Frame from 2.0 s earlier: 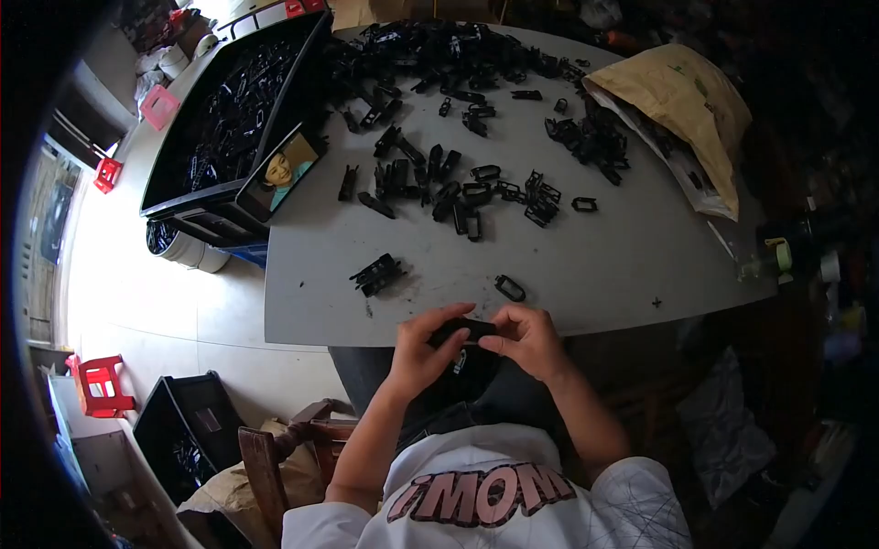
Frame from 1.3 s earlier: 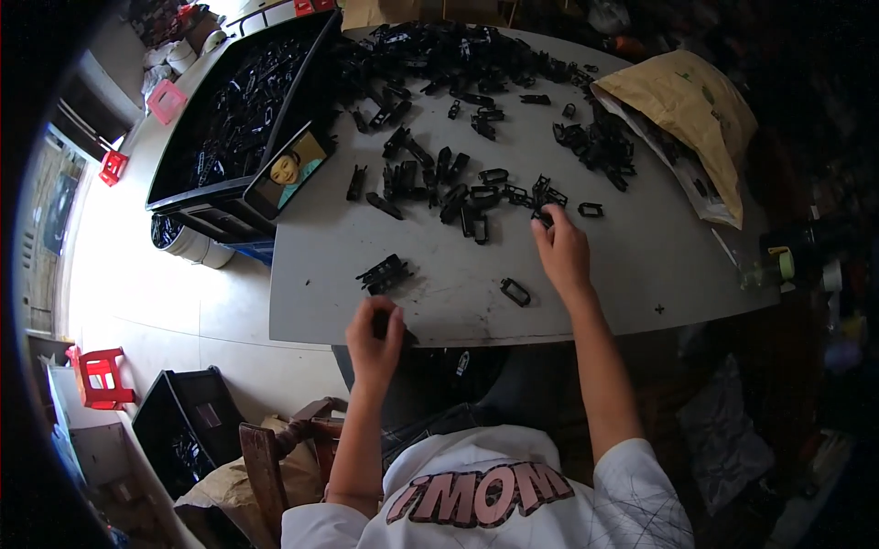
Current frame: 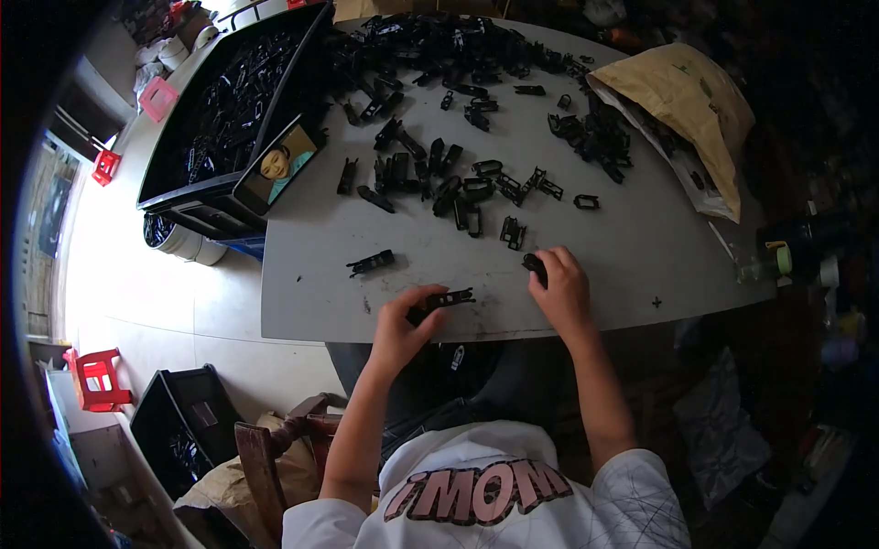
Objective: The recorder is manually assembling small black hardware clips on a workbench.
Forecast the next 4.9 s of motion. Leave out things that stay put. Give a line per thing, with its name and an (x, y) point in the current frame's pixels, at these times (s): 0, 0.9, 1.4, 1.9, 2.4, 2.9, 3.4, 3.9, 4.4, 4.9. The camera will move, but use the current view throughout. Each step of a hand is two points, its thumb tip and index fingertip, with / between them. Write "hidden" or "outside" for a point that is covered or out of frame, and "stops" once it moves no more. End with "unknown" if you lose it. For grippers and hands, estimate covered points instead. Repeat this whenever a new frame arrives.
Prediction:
black forked clip body: (441, 301) (461, 330) hidden hidden hidden hidden hidden hidden hidden hidden
black forked clip body: (371, 262) (371, 262) (371, 262) (436, 279) (469, 299) (473, 306) (456, 295) (458, 307) (446, 293) (446, 297)
black open clip frame: (536, 268) (493, 331) hidden hidden hidden hidden hidden hidden hidden hidden
small black slotted insert: (512, 232) (512, 232) (519, 226) (519, 249) (498, 285) (501, 297) (517, 269) (519, 256) stops
small black slotted insert: hidden hidden hidden hidden (495, 285) (497, 291) (477, 281) (504, 301) (521, 281) (521, 281)
black open clip frame: (586, 202) (586, 202) (586, 202) (586, 202) (586, 202) (586, 202) (586, 202) (586, 202) (583, 203) (575, 262)
left hand: (438, 311)/(442, 294) (463, 335)/(469, 312) (428, 312)/(432, 290) (439, 288)/(446, 258) (483, 282)/(480, 281) (488, 298)/(486, 296) (468, 290)/(463, 280) (469, 300)/(472, 289) (438, 300)/(446, 283) (511, 294)/(498, 288)
right hand: (535, 275)/(540, 255) (479, 342)/(490, 332) (527, 239)/(531, 227) (538, 240)/(528, 257) (511, 272)/(505, 286) (510, 278)/(505, 297) (528, 265)/(531, 265) (504, 297)/(510, 295) (581, 210)/(586, 198) (575, 256)/(582, 239)

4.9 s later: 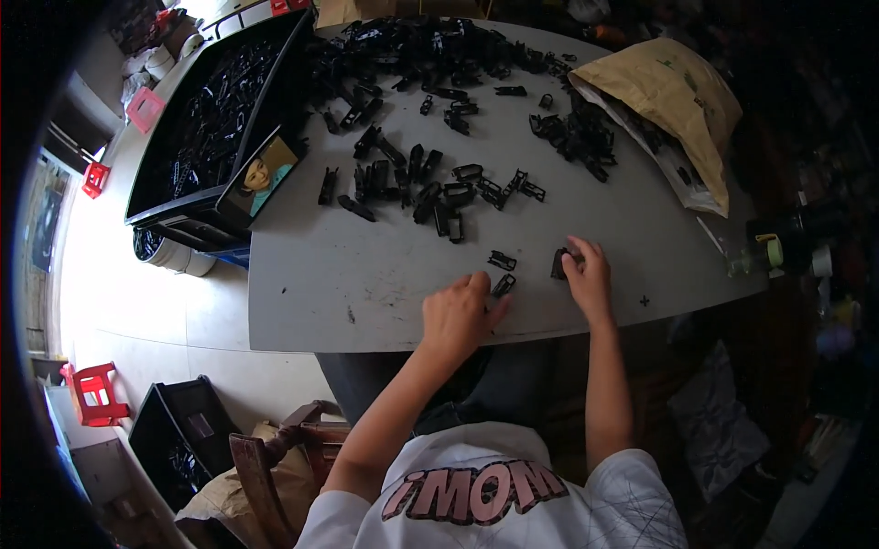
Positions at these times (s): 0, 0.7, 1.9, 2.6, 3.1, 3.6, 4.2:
small black slotted insert: (503, 259) (503, 259) (503, 259) (503, 259) (500, 260) (477, 281) hidden
black open clip frame: (560, 264) (511, 291) hidden hidden hidden hidden hidden
black forked clip body: (356, 207) (356, 207) (356, 207) (336, 224) (426, 287) (441, 288) (454, 288)
black open clip frame: hidden hidden (454, 227) (533, 230) (517, 258) (486, 284) (481, 293)
left hand: (495, 299)/(482, 293) (438, 308)/(438, 293) (411, 294)/(412, 293) (349, 229)/(341, 215) (430, 292)/(424, 261) (438, 286)/(431, 267) (454, 294)/(451, 272)
right hand: (561, 257)/(567, 240) (515, 301)/(508, 281) (463, 305)/(469, 299) (533, 232)/(537, 216) (515, 266)/(522, 248) (481, 290)/(483, 268) (472, 301)/(478, 284)

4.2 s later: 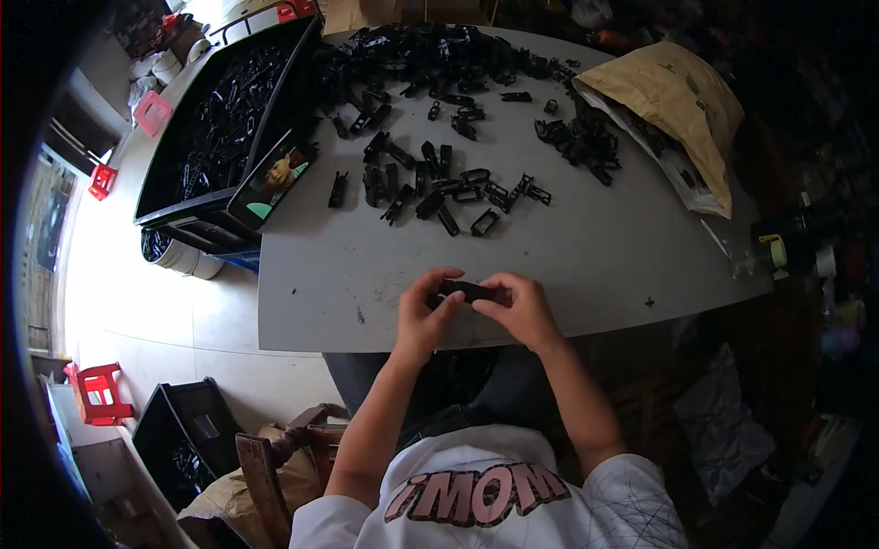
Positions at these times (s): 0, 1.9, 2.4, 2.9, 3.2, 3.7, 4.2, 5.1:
black open clip frame: (485, 222) (552, 249) (517, 281) (484, 303) (487, 307) (481, 323) hidden hidden
black forked clip body: hidden hidden (416, 263) (458, 299) (456, 301) (453, 321) hidden hidden
left hand: (461, 296)/(458, 274) (403, 210)/(392, 198) (417, 270)/(417, 244) (463, 308)/(465, 285) (465, 309)/(466, 286) (459, 326)/(463, 305) (464, 374)/(472, 355) (462, 279)/(461, 265)
right hand: (479, 302)/(484, 285) (546, 255)/(553, 233) (519, 288)/(519, 268) (486, 307)/(487, 286) (487, 312)/(485, 289) (478, 325)/(486, 317) (497, 204)/(503, 190) (501, 279)/(506, 265)

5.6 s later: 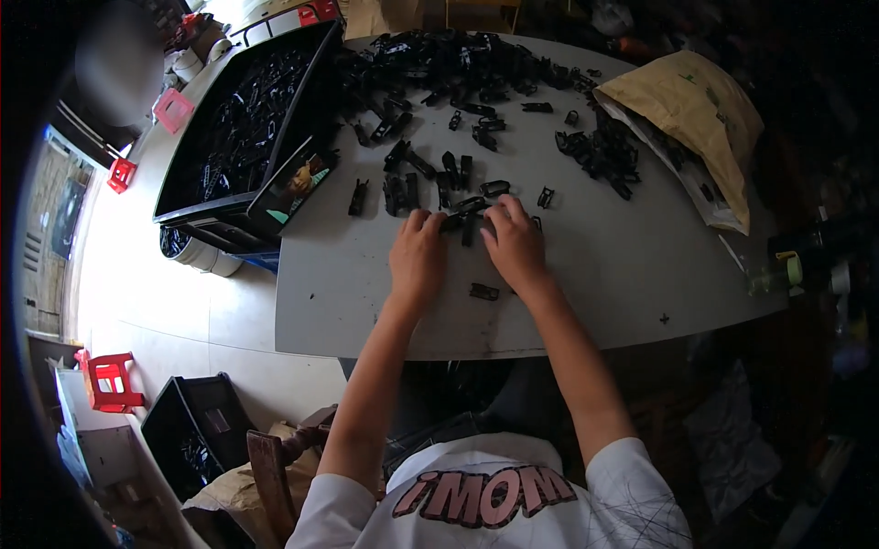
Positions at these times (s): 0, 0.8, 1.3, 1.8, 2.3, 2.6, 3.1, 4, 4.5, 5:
black forked clip body: (358, 196) (362, 226) (439, 313) (461, 317) (480, 313) (485, 319) (483, 318) hidden hidden hidden
black open clip frame: hidden (578, 284) (544, 290) (527, 294) (493, 315) (496, 316) (501, 317) hidden hidden hidden
small black slotted insert: (545, 198) (545, 198) (545, 198) (545, 198) (545, 198) (545, 198) (545, 198) (545, 198) (522, 241) (521, 244)
black open clip frame: (496, 188) (496, 188) (496, 188) (496, 188) (496, 188) (496, 188) (496, 188) (496, 188) (496, 188) (523, 201)
left hand: (445, 235)/(442, 216) (360, 230)/(360, 207) (433, 302)/(438, 299) (453, 311)/(457, 304) (464, 296)/(470, 295) (480, 313)/(484, 299) (474, 318)/(481, 306) (444, 251)/(440, 238) (431, 253)/(428, 246) (385, 218)/(380, 200)
right hand: (487, 229)/(492, 216) (584, 281)/(586, 267) (544, 302)/(547, 280) (525, 302)/(525, 282) (498, 325)/(495, 301) (496, 331)/(493, 309) (501, 324)/(506, 309) (559, 210)/(558, 195) (522, 245)/(515, 230) (522, 210)/(524, 193)

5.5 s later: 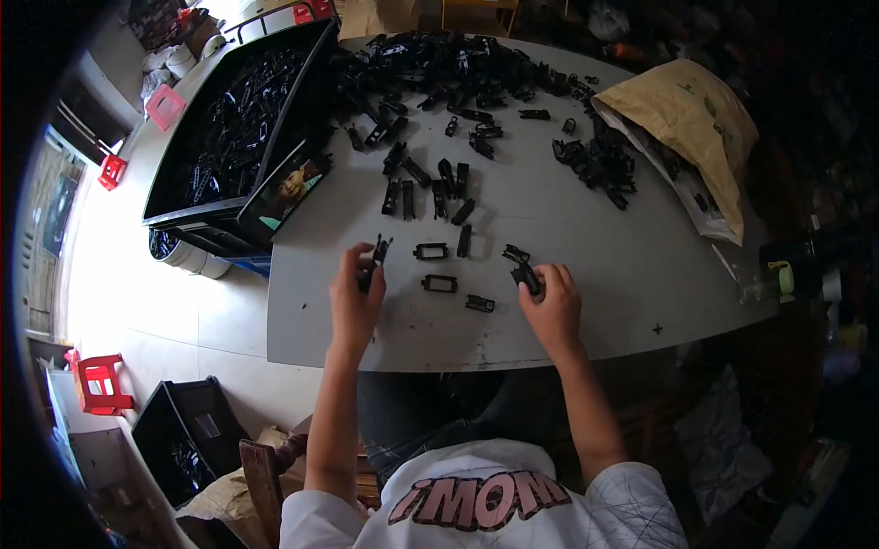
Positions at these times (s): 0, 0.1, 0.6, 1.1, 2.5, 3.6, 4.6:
black open clip frame: (529, 279) (525, 281) (503, 329) (472, 341) hidden hidden hidden
black open clip frame: (439, 283) (439, 283) (439, 283) (439, 283) (513, 299) (467, 335) hidden
black forked clip body: (374, 261) (387, 280) (452, 331) (452, 341) hidden hidden hidden
black forked clip body: (390, 198) (390, 198) (390, 198) (390, 198) (370, 251) (437, 338) hidden
left hand: (375, 268)/(371, 247) (385, 285)/(386, 266) (444, 333)/(455, 325) (467, 342)/(462, 340) (366, 256)/(368, 242) (452, 340)/(450, 318) (429, 333)/(433, 340)
right hand: (525, 286)/(537, 273) (521, 286)/(534, 275) (501, 333)/(509, 315) (475, 352)/(481, 334) (510, 308)/(518, 288) (464, 350)/(470, 327) (518, 264)/(522, 248)

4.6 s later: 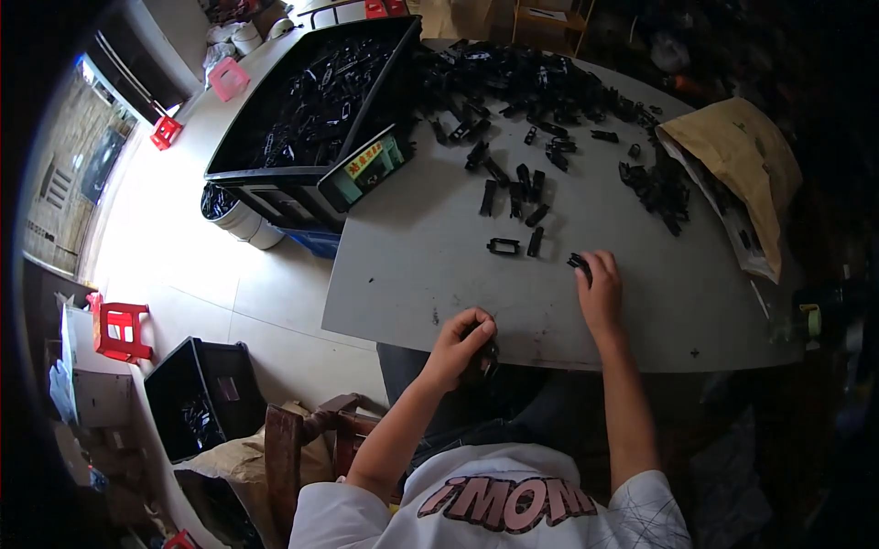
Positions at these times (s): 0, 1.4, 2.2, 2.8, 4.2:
small black slotted insert: (578, 264) (548, 292) hidden hidden hidden
black open clip frame: (503, 247) (503, 247) (503, 247) (503, 247) (589, 288)
black forked clip body: (488, 198) (470, 199) (504, 305) (515, 361) hidden
black open clip frame: hidden (553, 299) (532, 313) (548, 368) hidden
left hand: (491, 323)/(492, 331) (475, 211)/(465, 190) (513, 304)/(517, 286) (522, 367)/(527, 348) (537, 212)/(526, 168)
right hand: (578, 272)/(583, 258) (546, 308)/(556, 289) (530, 321)/(534, 299) (532, 376)/(542, 367) (589, 282)/(592, 273)

